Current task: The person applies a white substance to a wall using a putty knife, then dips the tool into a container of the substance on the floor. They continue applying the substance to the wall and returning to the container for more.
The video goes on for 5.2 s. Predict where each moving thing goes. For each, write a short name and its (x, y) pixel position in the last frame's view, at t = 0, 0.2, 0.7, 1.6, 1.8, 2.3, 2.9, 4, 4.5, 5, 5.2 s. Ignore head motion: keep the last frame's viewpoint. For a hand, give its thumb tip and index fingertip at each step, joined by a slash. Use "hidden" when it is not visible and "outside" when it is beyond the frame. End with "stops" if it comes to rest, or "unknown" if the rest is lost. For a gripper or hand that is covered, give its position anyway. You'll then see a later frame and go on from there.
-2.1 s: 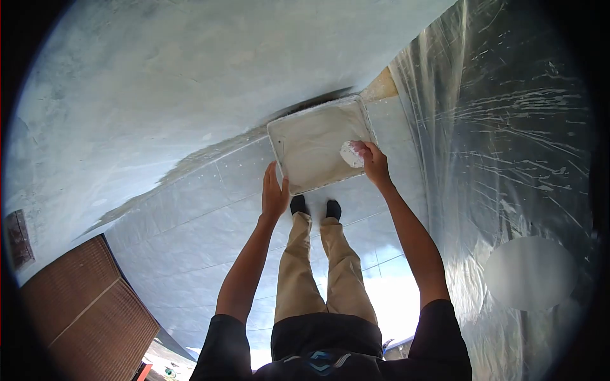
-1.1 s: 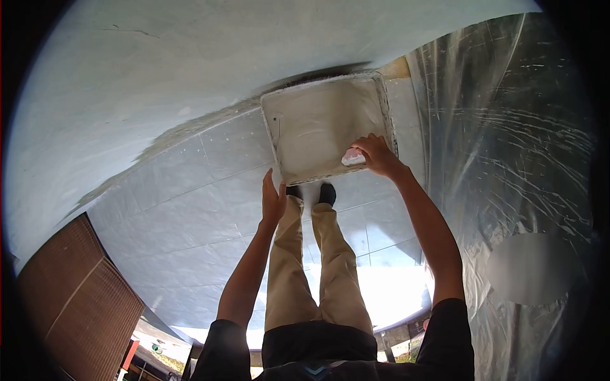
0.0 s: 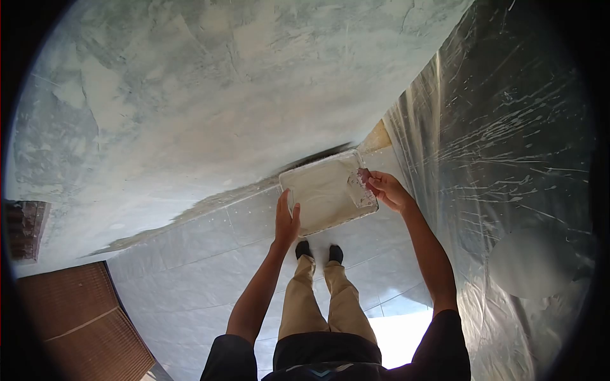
red-handled putty knife: (361, 187) (381, 157) hidden hidden hidden hidden hidden hidden hidden hidden hidden
left hand: (296, 204)/(287, 189) (303, 171)/(291, 147) outside unknown
right hand: (370, 178)/(361, 175) (397, 156)/(383, 144) unknown

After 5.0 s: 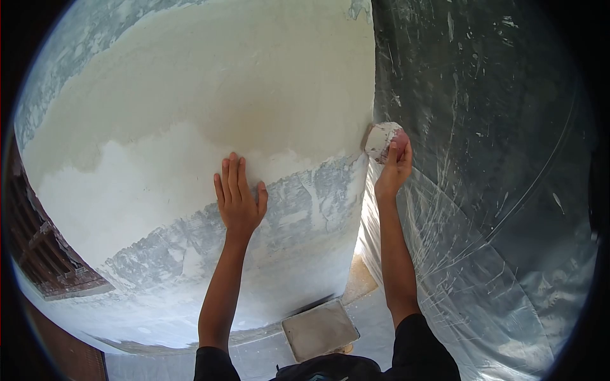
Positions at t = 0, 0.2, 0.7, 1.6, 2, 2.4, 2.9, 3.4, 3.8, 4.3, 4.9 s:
red-handled putty knife: (386, 142) (348, 152) (354, 152) (383, 150) (372, 146) (383, 138) (380, 142) (383, 146) (384, 142) (359, 154) (387, 155)
right hand: (394, 143)/(402, 134) (356, 152)/(367, 136) (362, 153)/(374, 140) (388, 150)/(396, 142) (380, 146)/(389, 135) (393, 139)/(401, 131) (387, 143)/(397, 134) (390, 146)/(399, 136) (391, 144)/(400, 135) (368, 153)/(376, 141) (391, 154)/(399, 146)

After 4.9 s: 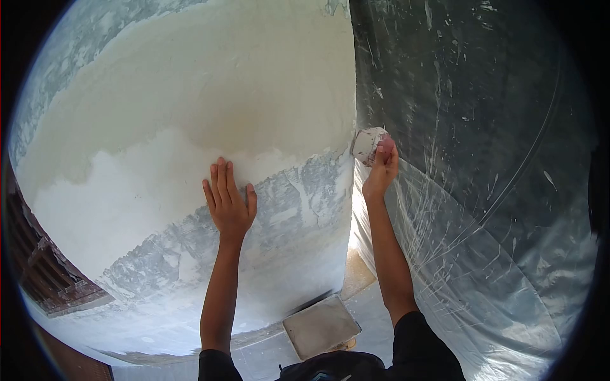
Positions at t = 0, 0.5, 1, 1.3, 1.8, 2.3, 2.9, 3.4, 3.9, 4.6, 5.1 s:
red-handled putty knife: (373, 147) (348, 150) (347, 145) (327, 149) (323, 146) (314, 148) (331, 142) (370, 181) (345, 257) (337, 327) (328, 338)
right hand: (377, 146)/(384, 138) (356, 150)/(363, 137) (353, 145)/(361, 134) (335, 147)/(341, 134) (333, 143)/(342, 127) (321, 147)/(329, 130) (337, 140)/(347, 128) (379, 182)/(383, 175) (355, 256)/(354, 250) (342, 325)/(340, 322) (333, 336)/(328, 337)

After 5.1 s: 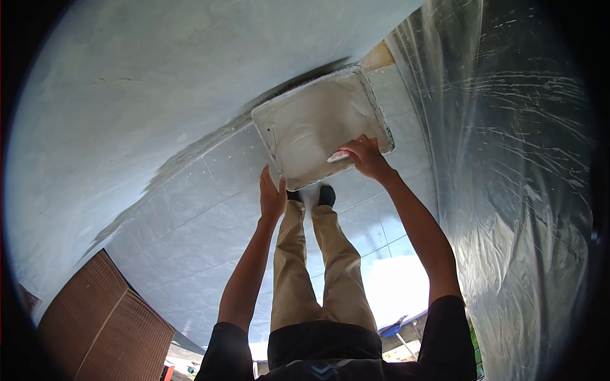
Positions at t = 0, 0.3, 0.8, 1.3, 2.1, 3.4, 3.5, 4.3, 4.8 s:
red-handled putty knife: (339, 155) (338, 157) (339, 157) (347, 150) (314, 146) hidden hidden hidden hidden
left hand: (283, 178)/(266, 165) (282, 182)/(266, 169) (280, 181)/(264, 167) (279, 183)/(263, 170) (252, 174)/(234, 157) unknown
right hand: (349, 153)/(340, 152) (347, 154)/(336, 154) (346, 152)/(337, 150) (353, 147)/(344, 144) (328, 140)/(323, 134) unknown

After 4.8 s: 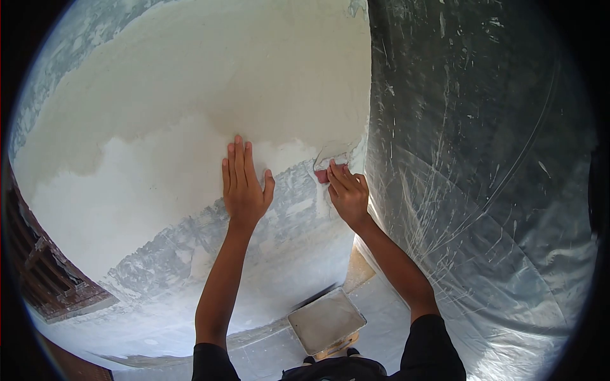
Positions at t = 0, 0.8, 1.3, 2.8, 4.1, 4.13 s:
red-handled putty knife: (331, 163) (350, 180) (348, 144) (362, 143) (380, 147) (379, 147)
right hand: (334, 183)/(329, 170) (354, 190)/(351, 180) (357, 146)/(361, 136) (367, 145)/(371, 134) (385, 149)/(387, 140) (384, 149)/(385, 139)

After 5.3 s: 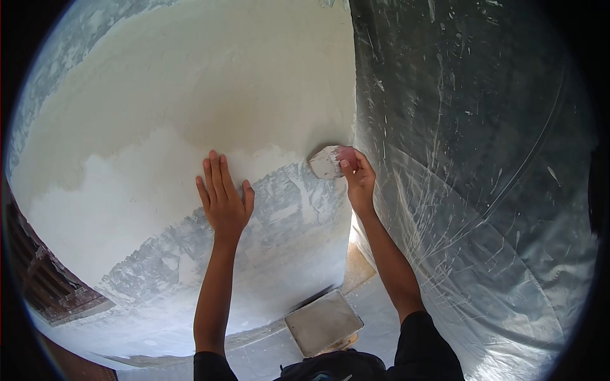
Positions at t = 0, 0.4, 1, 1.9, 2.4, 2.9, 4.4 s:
red-handled putty knife: (333, 162) (372, 143) (358, 142) (363, 144) (342, 158) (363, 140) (358, 148)
right hand: (343, 161)/(345, 148) (380, 146)/(384, 136) (368, 142)/(370, 131) (377, 144)/(380, 134) (350, 156)/(353, 144) (370, 141)/(372, 131) (366, 148)/(370, 136)

